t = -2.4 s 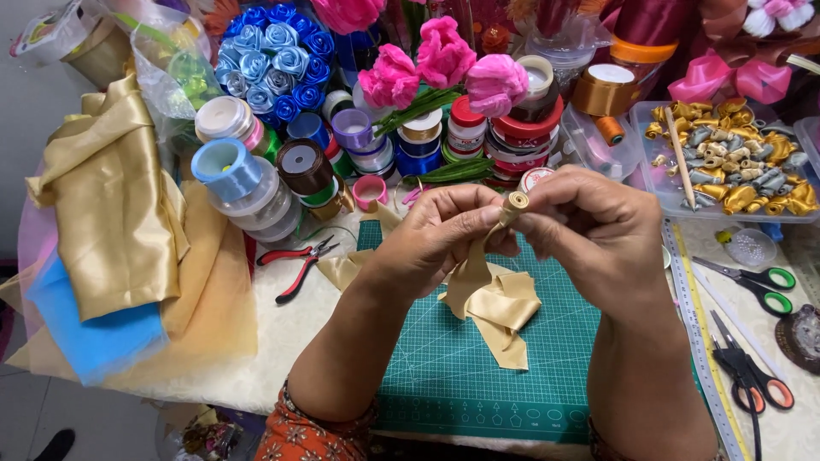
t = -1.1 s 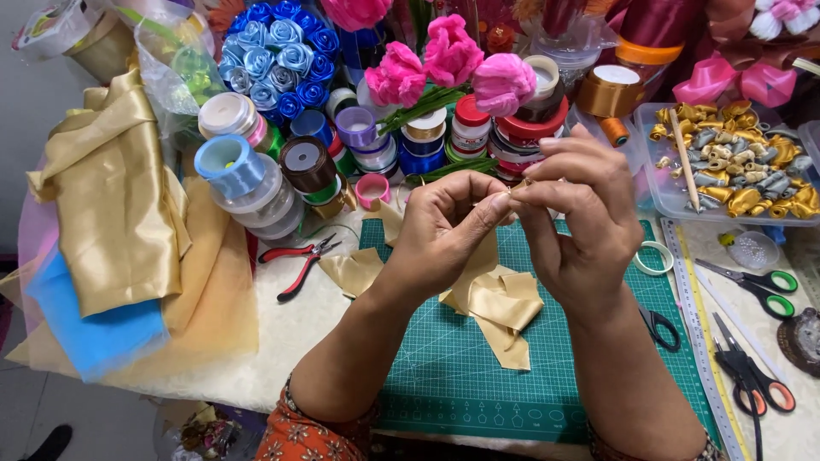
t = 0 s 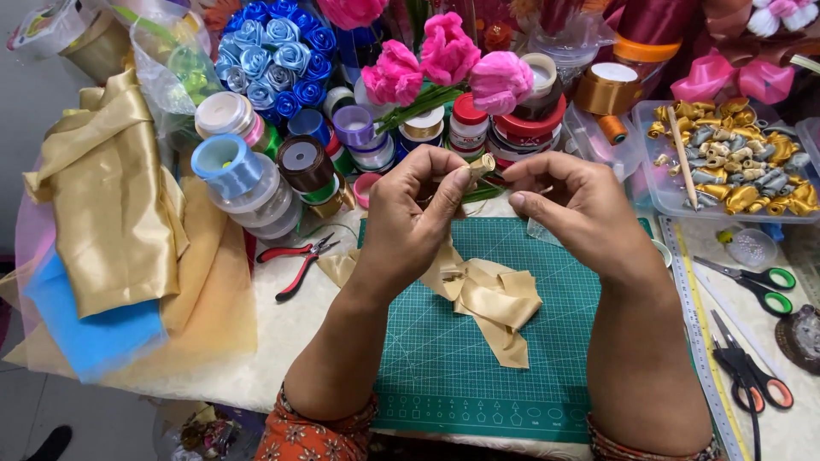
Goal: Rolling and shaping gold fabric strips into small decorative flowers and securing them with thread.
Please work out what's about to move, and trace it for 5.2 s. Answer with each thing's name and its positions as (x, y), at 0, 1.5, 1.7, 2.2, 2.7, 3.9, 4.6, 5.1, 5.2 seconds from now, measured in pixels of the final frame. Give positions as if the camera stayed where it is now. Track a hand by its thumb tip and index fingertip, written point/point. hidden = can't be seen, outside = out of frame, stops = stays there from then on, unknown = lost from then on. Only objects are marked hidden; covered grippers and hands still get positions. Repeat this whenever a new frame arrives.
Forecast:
gold satin strip with rolled flower bud: (480, 166) (496, 163) (509, 166) (513, 168) (504, 176) (493, 160) (513, 194) (483, 161) (489, 168)
left hand: (466, 173)/(469, 183) (481, 171)/(488, 178) (492, 176)/(499, 177) (497, 177)/(503, 174) (488, 180)/(496, 180) (478, 169)/(483, 172) (499, 198)/(503, 207) (469, 171)/(478, 180) (477, 177)/(487, 189)
right hand: (511, 197)/(504, 178) (495, 186)/(502, 181) (509, 174)/(509, 176) (511, 172)/(508, 169) (505, 179)/(497, 176) (510, 179)/(501, 181) (512, 182)/(505, 177) (501, 188)/(491, 203) (506, 185)/(494, 204)

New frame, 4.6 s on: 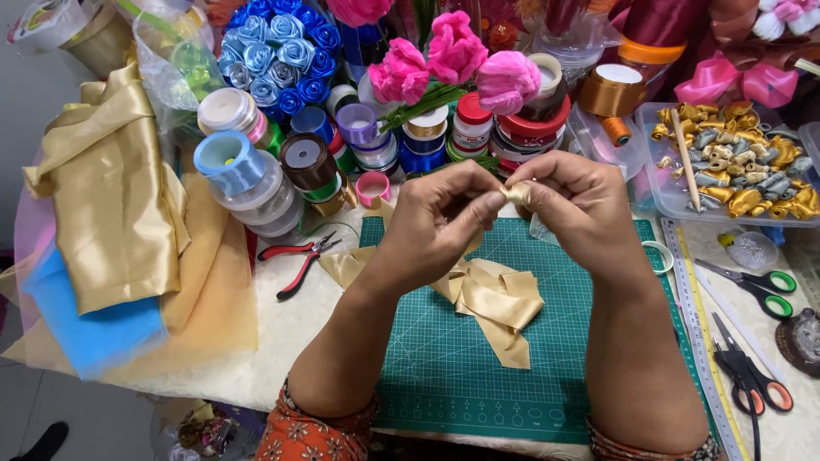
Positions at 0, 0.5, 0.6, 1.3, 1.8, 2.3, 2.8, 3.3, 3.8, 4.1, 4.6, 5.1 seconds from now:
gold satin strip with rolled flower bud: (518, 193) (488, 160) (495, 167) (483, 136) (524, 129) (546, 150) (547, 150) (552, 159) (553, 164) (564, 171) (552, 202) (549, 168)
sewing needle with thread: (493, 176) (490, 178) (495, 185) (498, 170) (589, 148) (542, 164) (541, 167) (544, 171) (542, 175) (542, 190) (562, 216) (561, 196)
left hand: (505, 197)/(509, 207) (474, 171)/(483, 179) (483, 176)/(492, 188) (465, 147)/(477, 156) (512, 141)/(518, 153) (530, 160)/(537, 168) (532, 162)/(541, 167) (537, 169)/(547, 171) (539, 174)/(550, 177) (549, 177)/(561, 183) (558, 202)/(547, 209) (535, 177)/(528, 193)
right hand: (516, 181)/(509, 177) (505, 188)/(496, 202) (511, 185)/(498, 204) (521, 189)/(514, 208) (637, 149)/(630, 167) (550, 166)/(552, 162) (552, 173)/(550, 160) (558, 172)/(551, 165) (544, 177)/(551, 172) (549, 175)/(578, 172) (566, 191)/(572, 190) (610, 190)/(602, 199)

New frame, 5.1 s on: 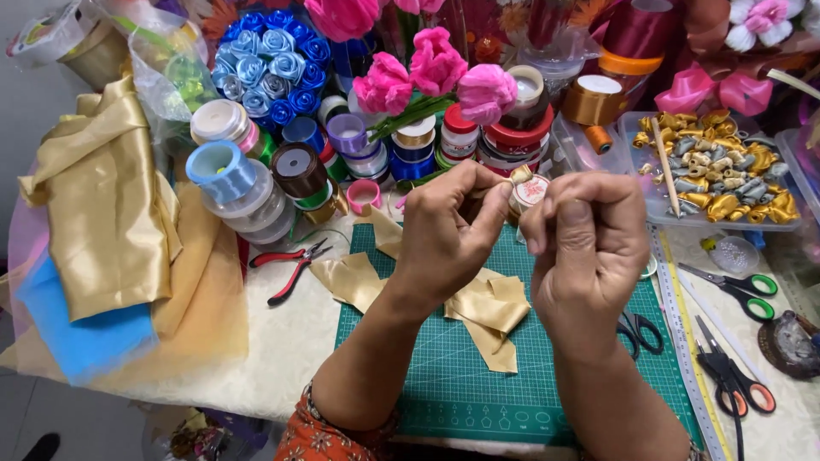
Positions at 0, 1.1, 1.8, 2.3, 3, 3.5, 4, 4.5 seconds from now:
gold satin strip with rolled flower bud: (520, 175) (502, 158) (504, 159) (513, 161) (514, 166) (507, 159) (517, 168) (520, 168)
sewing needle with thread: (528, 202) (499, 170) (500, 176) (507, 177) (508, 179) (502, 175) (509, 179) (513, 180)
left hand: (507, 185)/(502, 200) (490, 173)/(497, 183) (494, 174)/(498, 186) (502, 179)/(504, 186) (500, 178)/(512, 183) (493, 172)/(505, 180) (501, 179)/(511, 181) (504, 180)/(514, 184)
right hand: (572, 197)/(566, 205) (514, 174)/(511, 169) (508, 177)/(506, 176) (516, 182)/(516, 181) (511, 179)/(515, 175) (505, 182)/(508, 179) (515, 183)/(517, 183) (516, 184)/(519, 190)

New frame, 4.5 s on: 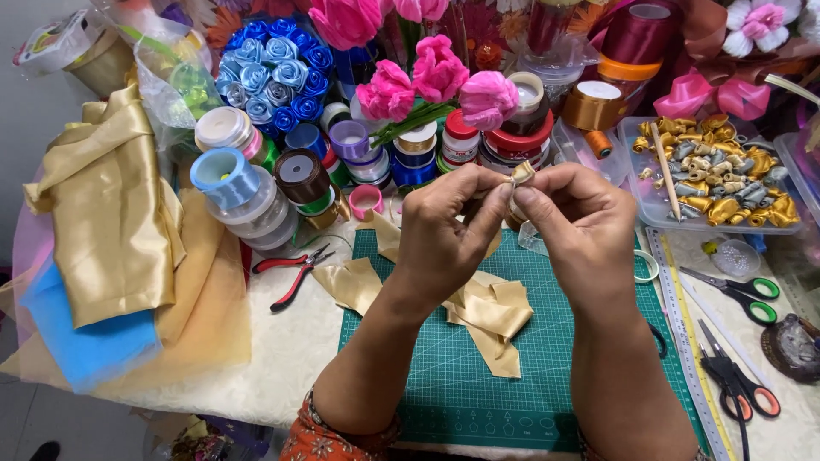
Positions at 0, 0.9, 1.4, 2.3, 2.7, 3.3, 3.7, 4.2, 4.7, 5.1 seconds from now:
gold satin strip with rolled flower bud: (521, 173) (534, 204) (539, 193) (504, 160) (507, 160) (514, 163) (516, 166) (514, 176) (525, 190) (529, 215)
sewing needle with thread: (514, 184) hidden hidden (500, 175) (504, 173) (508, 176) (512, 181) (509, 186) (517, 212) (531, 222)
left hand: (505, 184)/(515, 189) (528, 215)/(516, 216) (525, 203)/(508, 222) (493, 173)/(497, 188) (498, 177)/(501, 188) (502, 179)/(504, 186) (506, 183)/(506, 188) (500, 191)/(506, 198) (518, 204)/(521, 211) (529, 220)/(522, 229)
right hand: (517, 189)/(520, 194) (540, 168)/(540, 179) (566, 188)/(573, 197) (509, 178)/(507, 173) (514, 178)/(510, 175) (514, 182)/(515, 180) (513, 188)/(514, 190) (514, 205)/(532, 166) (523, 198)/(543, 180) (536, 195)/(537, 206)

